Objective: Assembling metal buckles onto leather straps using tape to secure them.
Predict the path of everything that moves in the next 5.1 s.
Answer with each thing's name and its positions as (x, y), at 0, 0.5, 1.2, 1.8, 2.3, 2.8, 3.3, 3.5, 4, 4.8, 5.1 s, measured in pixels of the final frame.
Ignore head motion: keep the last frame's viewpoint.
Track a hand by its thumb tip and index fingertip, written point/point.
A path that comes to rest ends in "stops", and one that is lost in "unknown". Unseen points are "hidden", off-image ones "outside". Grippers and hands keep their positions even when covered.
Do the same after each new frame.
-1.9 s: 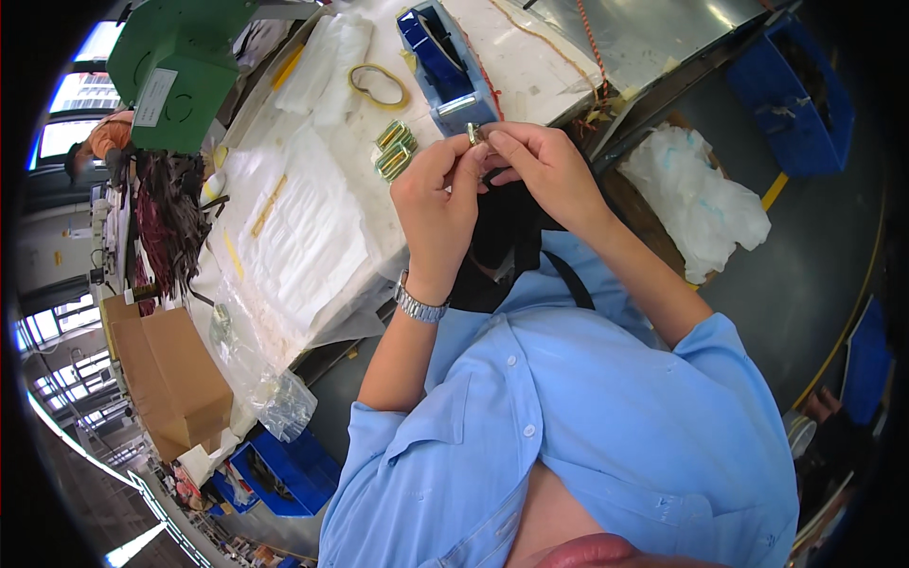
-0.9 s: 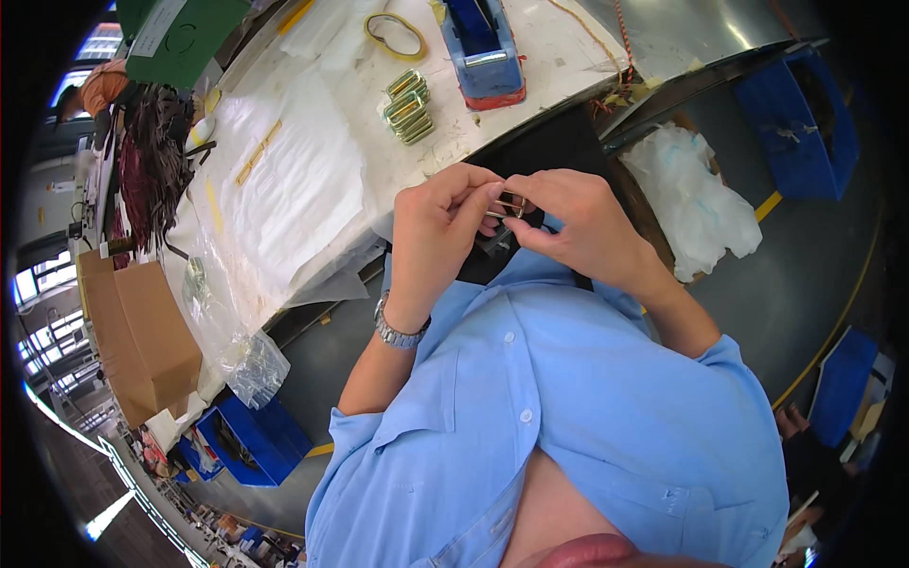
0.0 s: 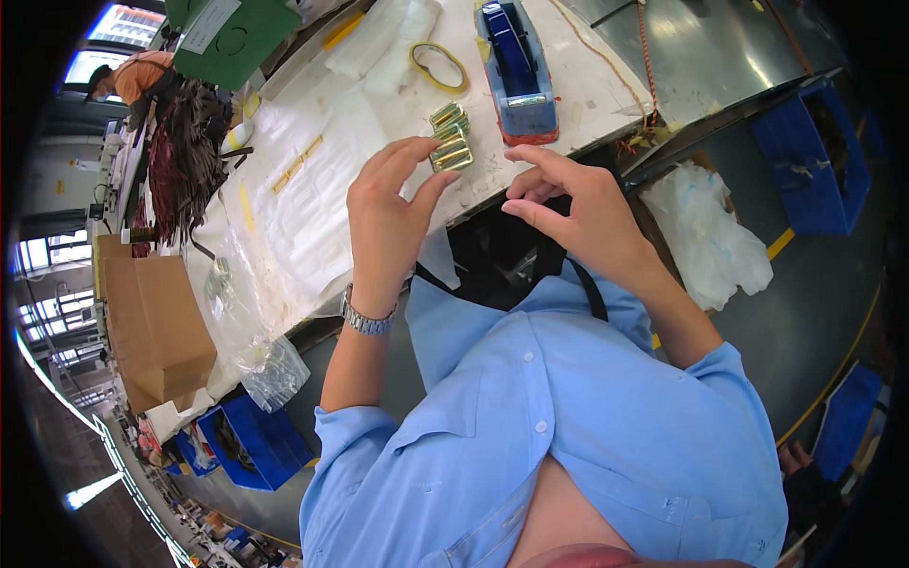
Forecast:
gold metal buckle: (313, 148) (313, 148) (313, 148) (299, 141) (289, 136) (286, 128) (532, 253) (536, 248) (540, 240) stops
strip of clear tape: hidden (530, 93) (540, 187) (552, 192) (541, 195) (538, 200) (537, 187) stops
left hand: (456, 179)/(441, 149) (437, 141)/(426, 117) (501, 27)/(484, 4) (317, 79)/(317, 78) (307, 146)/(304, 147) (276, 131)/(281, 131) (532, 260)/(531, 257) (531, 252)/(535, 249) (535, 243)/(540, 237) (534, 234)/(538, 219) (533, 231)/(539, 222)
right hand: (520, 205)/(510, 162) (549, 99)/(552, 90) (553, 243)/(549, 246) (559, 240)/(559, 241) (550, 253)/(546, 259) (549, 260)/(541, 262) (552, 264)/(538, 260) (552, 264)/(535, 259) (544, 263)/(528, 251) (550, 266)/(538, 250) (550, 265)/(550, 247)

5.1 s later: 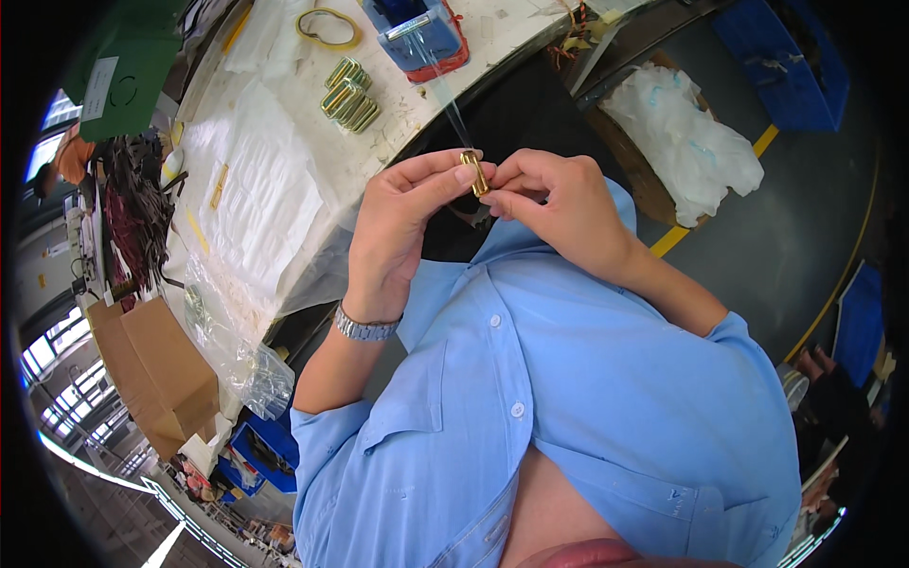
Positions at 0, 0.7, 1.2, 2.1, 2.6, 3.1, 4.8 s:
gold metal buckle: (474, 173) (471, 161) (467, 139) (455, 111) (453, 110) (445, 88) (463, 165)
strip of clear tape: (454, 121) (451, 105) (452, 104) (441, 95) hidden hidden hidden
left hand: (463, 168)/(474, 156) (456, 142)/(474, 151) (443, 169)/(430, 148) (453, 119)/(462, 127) (439, 93)/(436, 121) (433, 82)/(430, 111) (442, 150)/(445, 146)
right hand: (496, 201)/(493, 180) (478, 195)/(463, 121) (467, 162)/(462, 127) (452, 112)/(445, 98) (459, 138)/(444, 91) (442, 115)/(435, 80) (478, 184)/(455, 143)

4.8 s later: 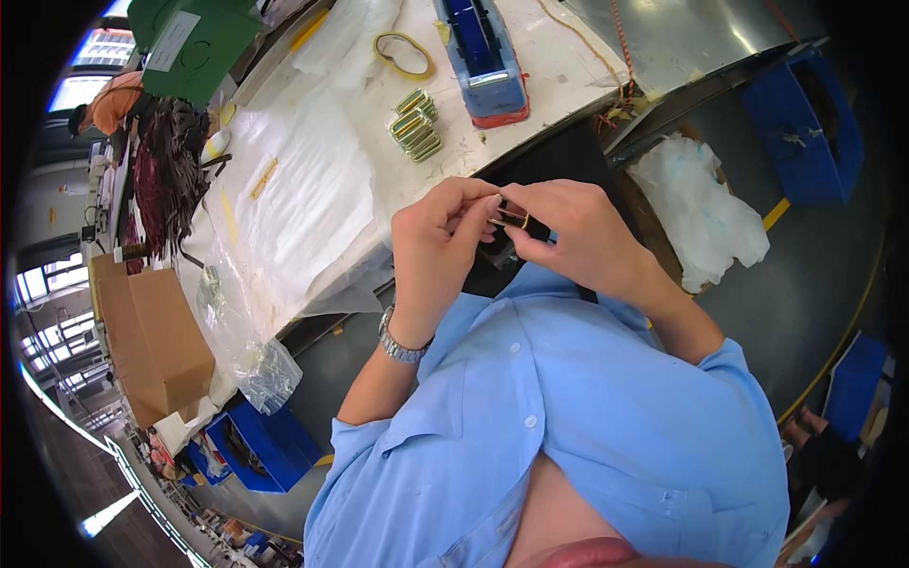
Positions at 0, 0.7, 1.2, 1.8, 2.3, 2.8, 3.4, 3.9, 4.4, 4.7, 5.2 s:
gold metal buckle: (510, 214) (459, 201) (463, 192) (406, 125) stops
gold metal buckle: (259, 189) (259, 189) (259, 189) (259, 189) (259, 189) (259, 189) (259, 189) (257, 187) (235, 190) (448, 219) (509, 223)
strip of clear tape: hidden hidden hidden hidden (481, 80) (485, 100) (523, 165) (510, 170) (520, 178) (506, 184) (501, 164)
left hand: (492, 198)/(495, 195) (446, 217)/(441, 170) (454, 213)/(457, 170) (402, 145)/(391, 122) (403, 142)/(393, 119) (475, 39)/(461, 7) (354, 58)/(345, 55) (263, 185)/(261, 185) (232, 188)/(235, 186) (429, 218)/(440, 205) (500, 222)/(505, 220)
right hand: (517, 233)/(504, 193) (478, 216)/(448, 166) (479, 206)/(446, 134) (536, 85)/(532, 71) (488, 74)/(492, 79) (492, 122)/(494, 126) (530, 222)/(532, 225) (524, 228)/(523, 232) (530, 226)/(526, 228) (520, 231)/(511, 229) (525, 238)/(507, 232)

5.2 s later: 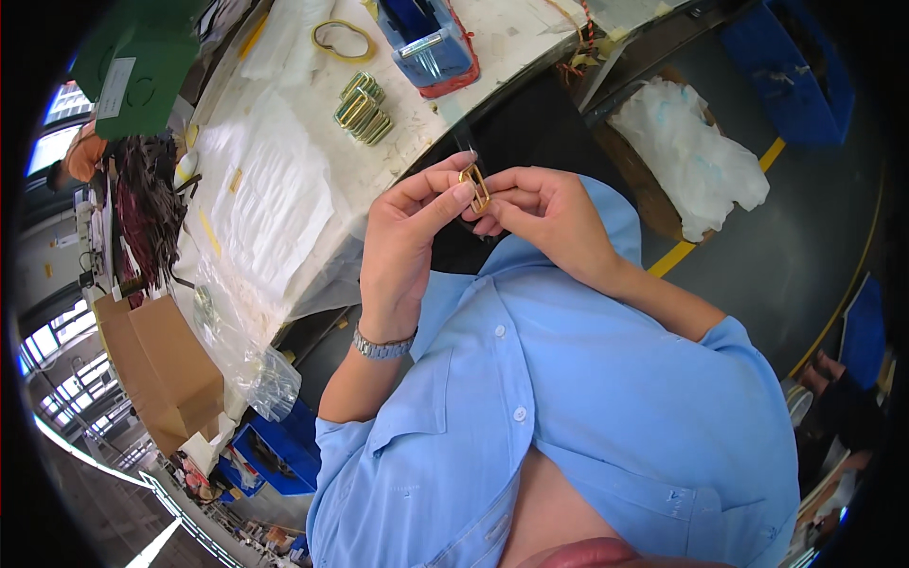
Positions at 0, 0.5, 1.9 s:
left hand: (463, 189)/(470, 186) (469, 178)/(474, 175) (457, 165)/(472, 156)
right hand: (496, 203)/(476, 198) (492, 203)/(477, 195) (491, 204)/(498, 197)

